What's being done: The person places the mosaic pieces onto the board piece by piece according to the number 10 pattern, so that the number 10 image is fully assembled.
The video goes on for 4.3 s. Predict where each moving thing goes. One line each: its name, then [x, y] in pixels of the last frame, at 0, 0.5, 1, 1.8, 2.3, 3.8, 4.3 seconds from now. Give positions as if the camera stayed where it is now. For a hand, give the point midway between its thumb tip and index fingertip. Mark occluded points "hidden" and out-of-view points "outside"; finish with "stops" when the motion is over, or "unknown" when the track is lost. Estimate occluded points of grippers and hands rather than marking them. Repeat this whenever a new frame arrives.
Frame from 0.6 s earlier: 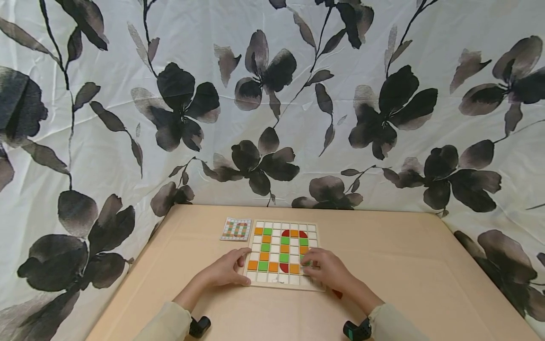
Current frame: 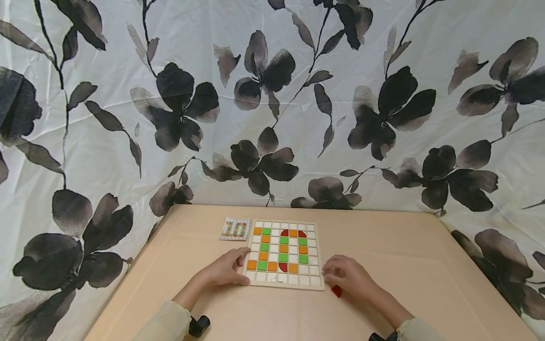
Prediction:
red quarter-circle mosaic piece: [336, 291] [336, 291] [337, 288] [335, 289] [327, 280] [303, 269] hidden
right hand: [322, 278] [334, 290] [333, 293] [332, 294] [324, 285] [303, 274] unknown

